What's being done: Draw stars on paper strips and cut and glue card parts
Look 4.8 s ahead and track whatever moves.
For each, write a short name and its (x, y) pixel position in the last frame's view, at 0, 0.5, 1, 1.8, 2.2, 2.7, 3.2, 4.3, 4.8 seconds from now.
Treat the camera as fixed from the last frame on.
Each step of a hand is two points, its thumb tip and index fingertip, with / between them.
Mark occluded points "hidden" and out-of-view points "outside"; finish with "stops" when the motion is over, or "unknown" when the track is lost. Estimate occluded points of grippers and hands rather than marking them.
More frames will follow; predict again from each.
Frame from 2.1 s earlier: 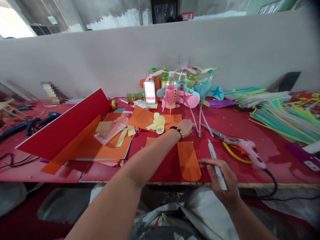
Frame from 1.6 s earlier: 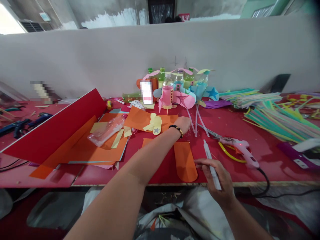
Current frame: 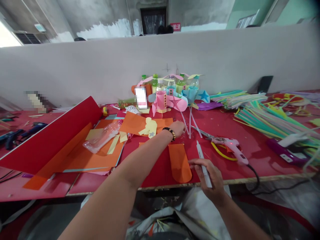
left hand: (182, 132)/(183, 133) (183, 133)/(184, 134) (183, 132)/(184, 134) (179, 138)/(181, 139) (180, 134)/(181, 135) (180, 137)/(181, 138) (177, 129)/(178, 131) (179, 131)/(179, 133) (179, 129)/(178, 130)

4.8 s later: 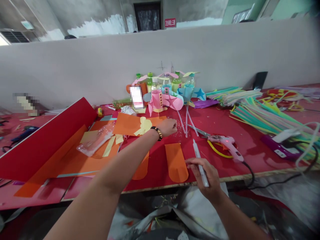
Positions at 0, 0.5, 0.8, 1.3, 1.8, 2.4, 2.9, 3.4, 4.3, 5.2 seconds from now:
white marker pen: (200, 163) (201, 163) (200, 163) (199, 163) (199, 163) (192, 163) (193, 150) (188, 147) (188, 149) (188, 151)
left hand: (175, 128)/(174, 130) (147, 195)/(142, 207) (139, 216)/(149, 223) (140, 202)/(142, 205) (148, 204)/(146, 211) (175, 195)/(180, 176) (180, 193)/(179, 176) stops
right hand: (193, 169)/(190, 163) (193, 167)/(190, 163) (192, 166)/(189, 163) (192, 166)/(189, 163) (192, 166)/(190, 162) (185, 166)/(182, 162) (184, 150)/(185, 150) (177, 147)/(179, 148) (178, 149)/(179, 151) (178, 151)/(179, 153)

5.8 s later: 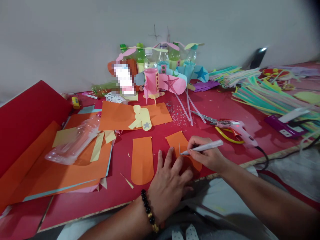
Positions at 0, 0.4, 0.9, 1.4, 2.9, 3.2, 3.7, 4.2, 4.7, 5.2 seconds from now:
white marker pen: (202, 148) (202, 141) (201, 142) (204, 143) (203, 144) (201, 144) (202, 146) (203, 151) (205, 160) (199, 161)
left hand: (194, 190)/(191, 172) (193, 190)/(191, 172) (194, 190)/(192, 171) (194, 189)/(191, 173) (194, 190)/(191, 172) (193, 190)/(191, 173) (194, 190)/(192, 172) (194, 189)/(192, 173) (190, 184)/(193, 171) (191, 185)/(194, 170)
right hand: (189, 150)/(192, 153) (189, 141)/(191, 143) (187, 141)/(190, 144) (190, 144)/(193, 146) (189, 143)/(190, 146) (188, 143)/(189, 145) (189, 147)/(191, 150) (190, 154)/(192, 156) (194, 159)/(191, 157) (189, 159)/(187, 159)

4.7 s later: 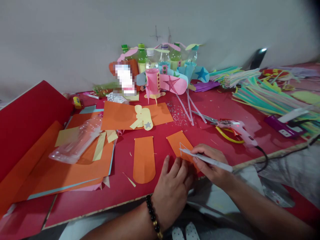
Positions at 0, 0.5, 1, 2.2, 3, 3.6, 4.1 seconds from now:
white marker pen: (206, 159) (200, 160) (200, 159) (216, 152) (200, 160) (211, 162) (223, 164)
right hand: (195, 158)/(193, 157) (190, 158)/(188, 158) (189, 158)/(188, 157) (203, 149)/(204, 149) (190, 159)/(188, 159) (200, 159)/(199, 161) (211, 161)/(210, 163)

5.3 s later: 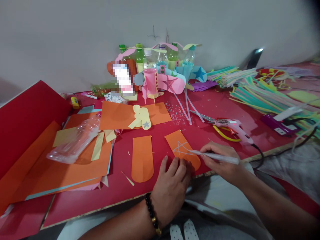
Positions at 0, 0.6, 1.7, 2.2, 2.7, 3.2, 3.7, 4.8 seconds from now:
white marker pen: (214, 156) (220, 158) (209, 149) (207, 154) (206, 163) (206, 169) (204, 158) (205, 168)
left hand: (188, 179)/(191, 164) (188, 180)/(192, 163) (187, 179)/(191, 169) (188, 180)/(191, 168) (188, 182)/(191, 170) (185, 180)/(190, 172) (186, 179)/(189, 168) (186, 181)/(189, 173)
right hand: (202, 154)/(201, 156) (207, 155)/(206, 156) (199, 146)/(199, 148) (197, 152)/(196, 153) (196, 160)/(194, 162) (194, 166)/(194, 169) (194, 155)/(192, 156) (194, 165)/(193, 168)

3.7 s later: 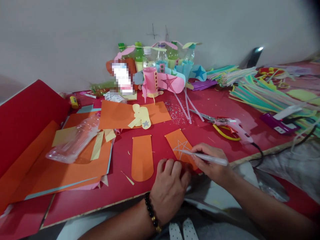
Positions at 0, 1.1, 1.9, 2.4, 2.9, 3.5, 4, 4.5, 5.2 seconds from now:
white marker pen: (203, 157) (205, 167) (205, 142) (203, 144) (200, 145) (200, 147) (201, 145) (200, 145) (203, 148)
left hand: (186, 178)/(189, 167) (186, 180)/(189, 172) (190, 182)/(189, 170) (175, 159)/(177, 146) (174, 159)/(177, 149) stops
right hand: (194, 154)/(192, 155) (194, 164)/(192, 167) (196, 142)/(195, 141) (194, 144)/(192, 143) (191, 144)/(190, 144) (191, 146)/(190, 147) (192, 145)/(191, 144) (190, 145)/(189, 144) (194, 147)/(194, 149)

